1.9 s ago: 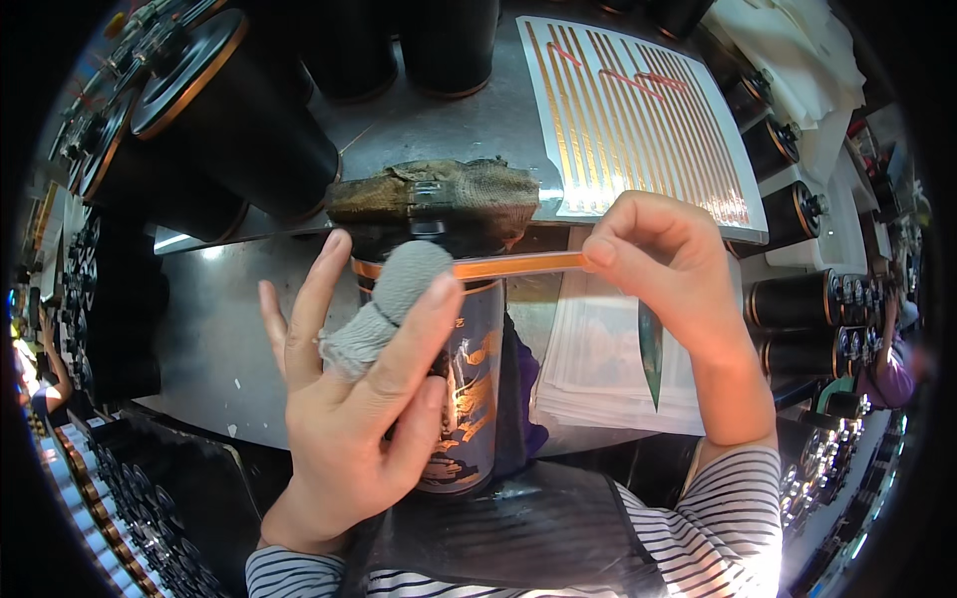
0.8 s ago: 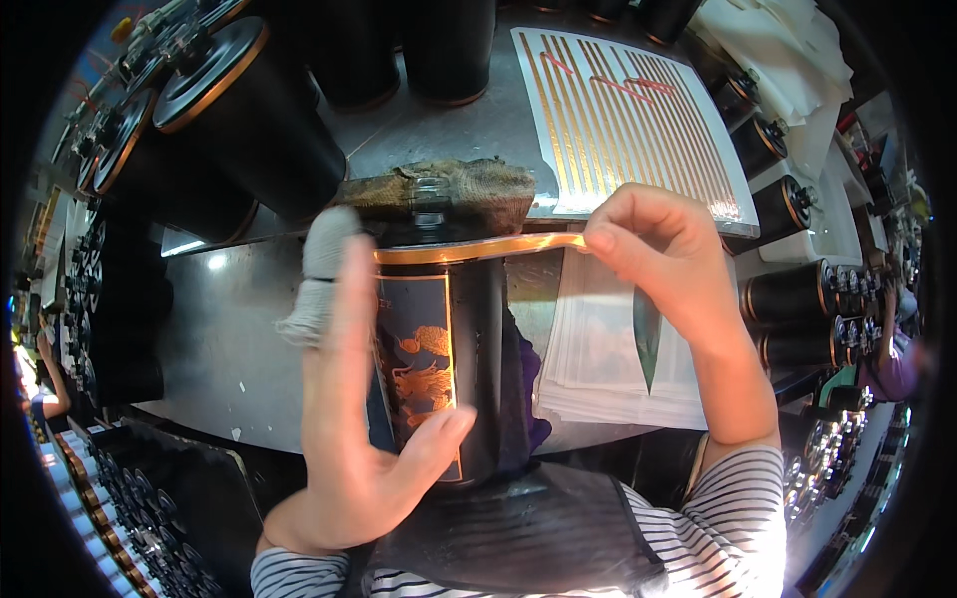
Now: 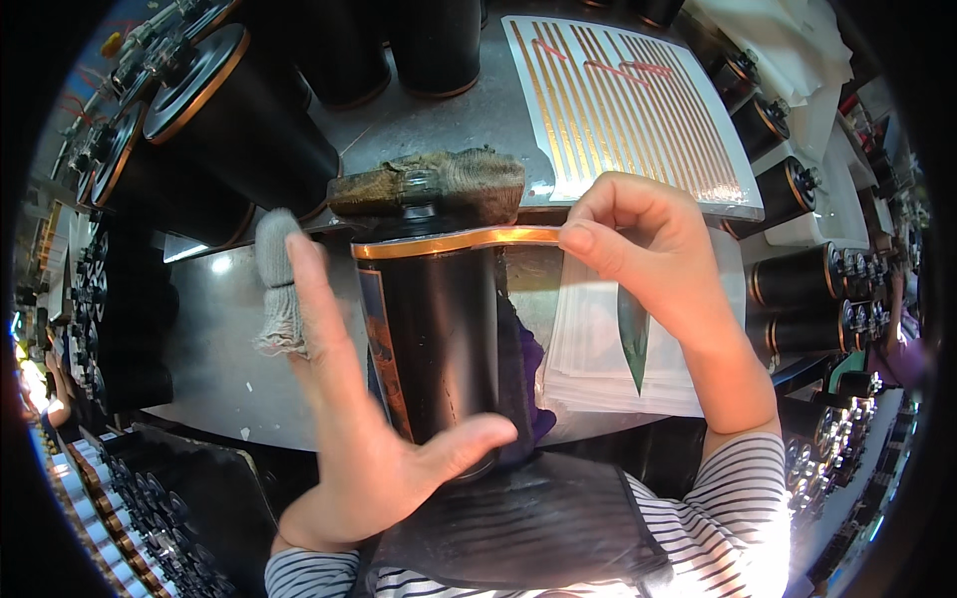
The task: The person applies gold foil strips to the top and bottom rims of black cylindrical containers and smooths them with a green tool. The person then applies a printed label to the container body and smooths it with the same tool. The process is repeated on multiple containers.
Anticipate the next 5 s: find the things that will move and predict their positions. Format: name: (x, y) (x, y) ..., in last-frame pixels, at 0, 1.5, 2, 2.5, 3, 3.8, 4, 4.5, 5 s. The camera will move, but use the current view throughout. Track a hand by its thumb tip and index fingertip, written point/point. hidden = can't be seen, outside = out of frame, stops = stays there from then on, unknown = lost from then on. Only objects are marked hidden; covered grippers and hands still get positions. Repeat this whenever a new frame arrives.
black bottle with gold dragon label: (437, 347) (481, 370) (439, 355) (422, 357) (422, 358) (428, 360) (428, 358) (424, 323) (426, 313)
gold foil strip: (456, 241) (395, 256) (444, 249) (425, 265) (418, 251) (407, 261) (418, 261) (397, 223) (376, 227)
green plastic scraper: (632, 336) (574, 341) (558, 441) (578, 352) (590, 260) (505, 260) (534, 265) (507, 265) (468, 274)
left hand: (500, 411)/(329, 239) (452, 345)/(464, 262) (420, 365)/(391, 258) (407, 261)/(393, 250) (337, 339)/(312, 248) (294, 299)/(410, 258) (308, 310)/(394, 272) (476, 442)/(439, 370) (499, 451)/(459, 369)
right hand: (561, 230)/(569, 244) (492, 245)/(504, 254) (538, 345)/(496, 278) (533, 311)/(453, 251) (591, 219)/(587, 172) (520, 250)/(529, 178) (537, 244)/(545, 188) (520, 233)/(536, 167) (475, 244)/(484, 165)

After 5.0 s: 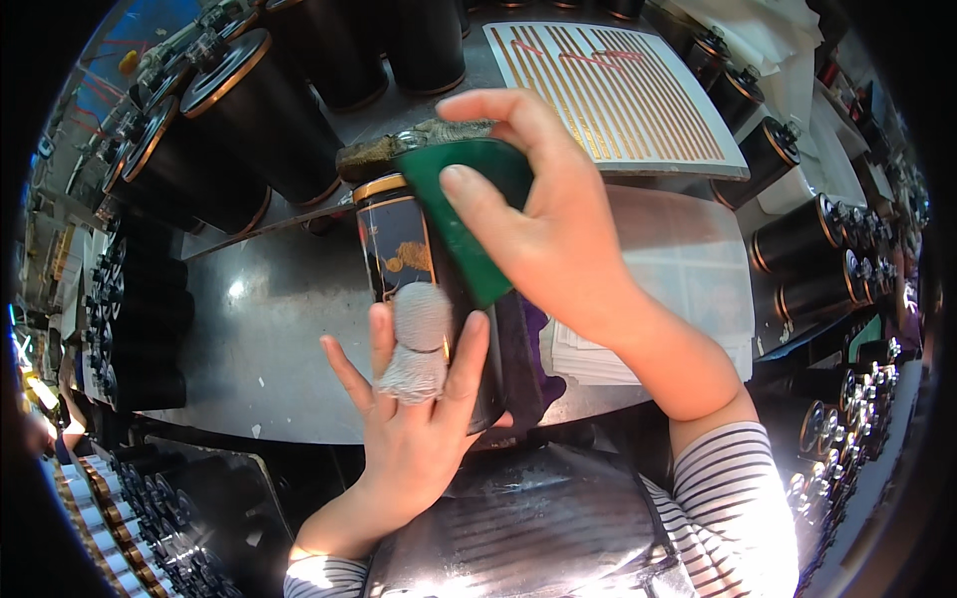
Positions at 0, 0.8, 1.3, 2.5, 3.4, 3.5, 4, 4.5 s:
black bottle with gold dragon label: (431, 278) (436, 302) stops
gold foil strip: (381, 185) (381, 187) (422, 187) (431, 189) (431, 189) (431, 189) hidden hidden
gold foil strip: hidden hidden hidden (534, 391) (602, 421) (567, 428) (523, 476) (466, 424)
green plastic scraper: (461, 209) (458, 201) (594, 275) (616, 481) (711, 374) (696, 404) (616, 506) (564, 471)
left hand: (510, 419)/(461, 316) (501, 427)/(384, 320) (399, 286)/(345, 213) (527, 467)/(541, 457) (530, 464)/(542, 454) (534, 466)/(545, 455) (511, 481)/(513, 476) (423, 426)/(410, 432)
right hand: (464, 179)/(467, 118) (448, 170)/(446, 113) (602, 251)/(596, 231) (564, 441)/(549, 406) (691, 313)/(682, 275) (672, 333)/(658, 285) (553, 463)/(544, 443) (512, 417)/(522, 412)

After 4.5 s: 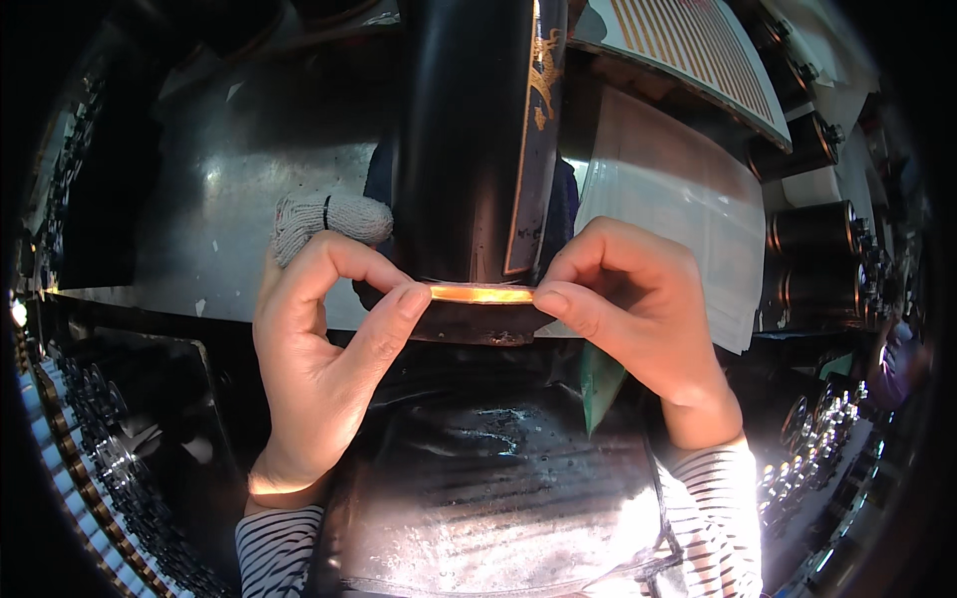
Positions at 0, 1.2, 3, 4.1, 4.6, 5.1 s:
gold foil strip: (480, 295) (476, 298) (474, 293) (463, 296) (462, 290) (500, 293)
green plastic scraper: (600, 383) (590, 368) (593, 363) (597, 369) (601, 369) (617, 356)
left hand: (421, 287)/(398, 295) (422, 258)/(399, 154) (482, 279)/(439, 158) (426, 343)/(419, 287) (463, 285)/(401, 178) (500, 333)/(545, 299)
right hand: (542, 296)/(554, 294) (539, 289)/(568, 287) (535, 273)/(549, 278) (526, 298)/(544, 293) (536, 281)/(545, 286) (567, 257)/(555, 267)

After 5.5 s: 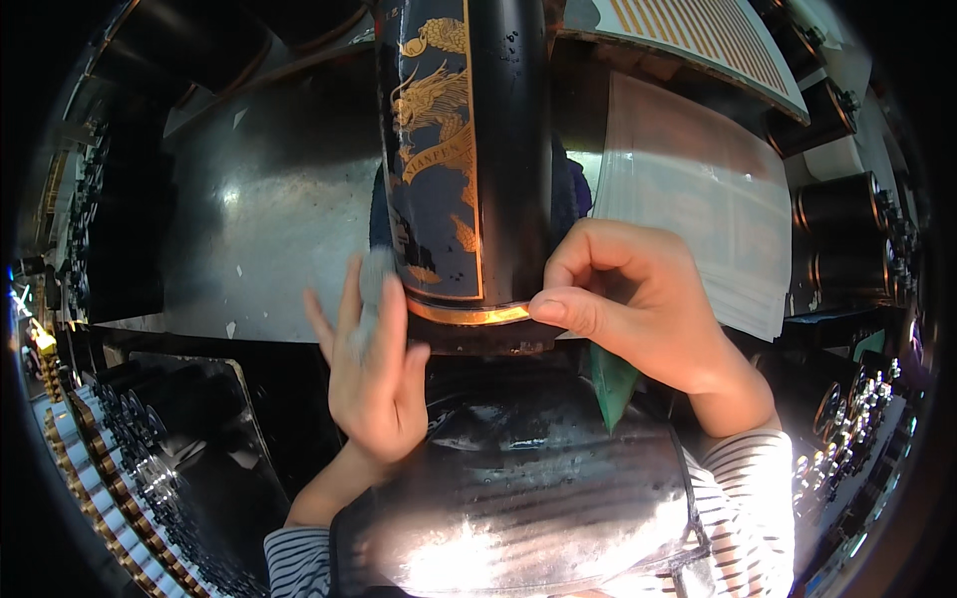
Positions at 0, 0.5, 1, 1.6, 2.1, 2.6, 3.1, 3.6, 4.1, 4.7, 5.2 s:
black bottle with gold dragon label: (467, 149) (465, 141) (461, 150) (464, 147) (462, 150) (462, 120) (458, 147) (470, 151) (465, 152) (468, 157) (473, 130)
gold foil strip: (471, 315) (481, 312) (482, 316) (492, 315) (466, 317) (523, 304) (505, 313) (492, 319) (506, 320) (514, 313) (495, 299)
green plastic scraper: (612, 383) (626, 382) (628, 379) (609, 388) (605, 393) (635, 398) (616, 417) hidden hidden hidden (603, 291)
left hand: (430, 340)/(399, 276) (500, 308)/(416, 197) (506, 352)/(541, 332) (445, 364)/(473, 333) (451, 322)/(384, 235) (495, 310)/(486, 249) (447, 365)/(503, 337) (519, 294)/(376, 132) (509, 304)/(365, 125) (509, 301)/(369, 122) (493, 306)/(433, 126)
right hand: (534, 306)/(558, 307) (553, 292)/(565, 294) (562, 284)/(559, 290) (534, 303)/(548, 305) (531, 311)/(548, 307) (556, 303)/(562, 302) (545, 325)/(556, 314) (580, 346)/(531, 303) (587, 353)/(531, 308) (586, 343)/(550, 302) (613, 279)/(629, 228)

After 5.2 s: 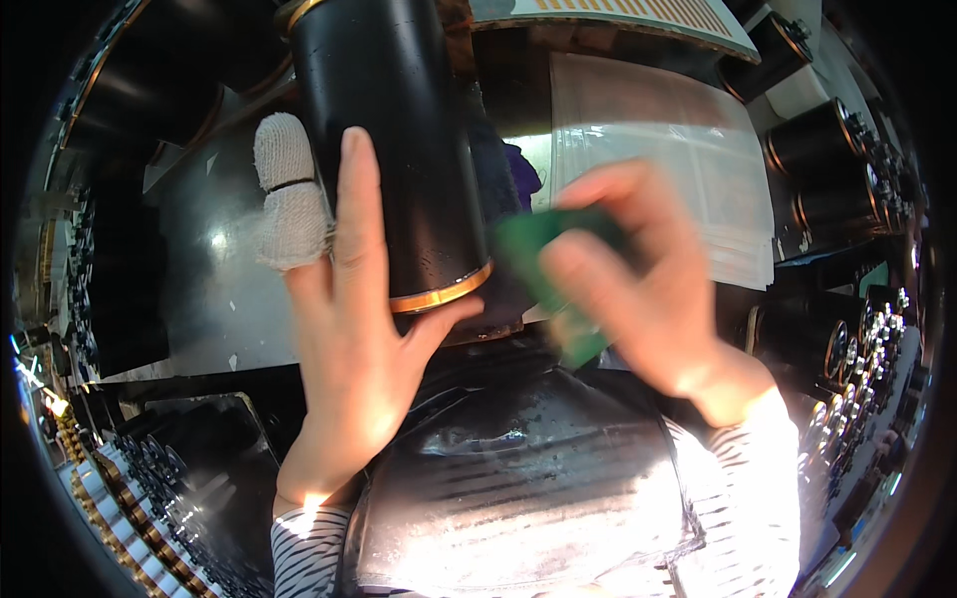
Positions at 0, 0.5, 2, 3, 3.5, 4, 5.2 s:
black bottle with gold dragon label: (396, 142) (395, 159) (388, 160) (384, 163) (372, 85) (340, 256) (120, 302)
gold foil strip: (304, 9) hidden (303, 9) outside outside (304, 195) hidden
gold foil strip: (444, 293) (406, 312) (427, 311) (425, 314) (459, 282) (419, 419) hidden
green plastic scraper: (550, 269) (491, 321) (530, 302) (561, 237) (683, 173) (671, 111) (632, 26)
left hand: (453, 301)/(352, 148) (445, 281)/(321, 163) (458, 291)/(300, 160) (402, 334)/(317, 265) (414, 225)/(436, 144) (239, 126)/(228, 127) (116, 261)/(112, 278)
right hand: (558, 255)/(565, 203) (496, 303)/(516, 244) (520, 290)/(528, 246) (582, 281)/(600, 263) (660, 191)/(702, 174) (668, 118)/(693, 112) outside/(638, 6)

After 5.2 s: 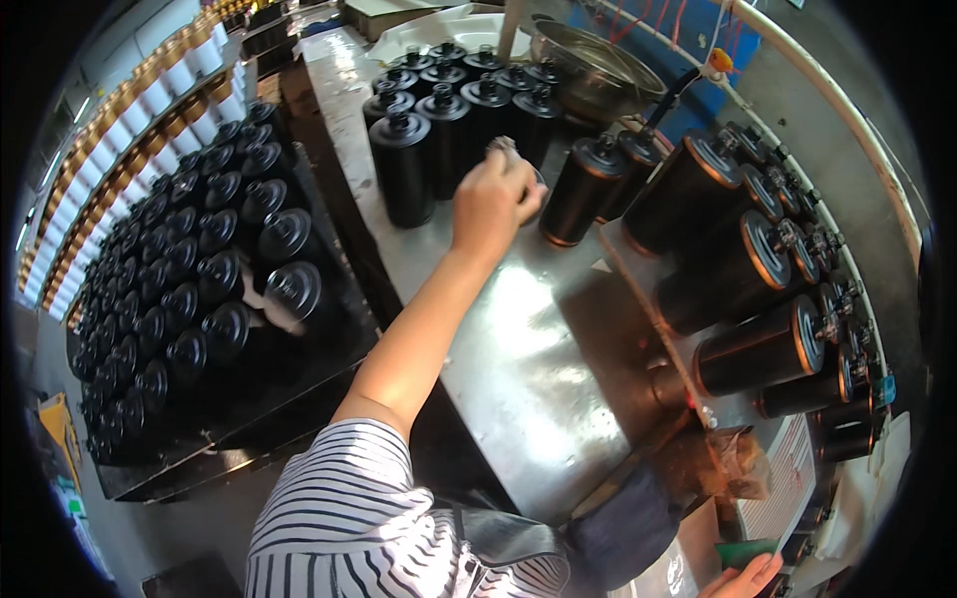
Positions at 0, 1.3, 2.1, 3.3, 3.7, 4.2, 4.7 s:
green plastic scraper: (745, 553) outside outside outside outside outside outside
plain black bottle: hidden (658, 542) (688, 500) stops
translucent white cover sheet: (680, 565) (680, 565) (680, 565) (711, 579) outside outside hidden
left hand: (538, 188)/(522, 184) (788, 510)/(789, 433) (661, 402)/(684, 388) (611, 365)/(645, 359) (677, 386)/(691, 367) (678, 409)/(689, 398) (680, 428)/(685, 412)
right hand: (757, 541)/(754, 550) (698, 585)/(680, 537) (624, 575)/(634, 575) outside outside outside outside

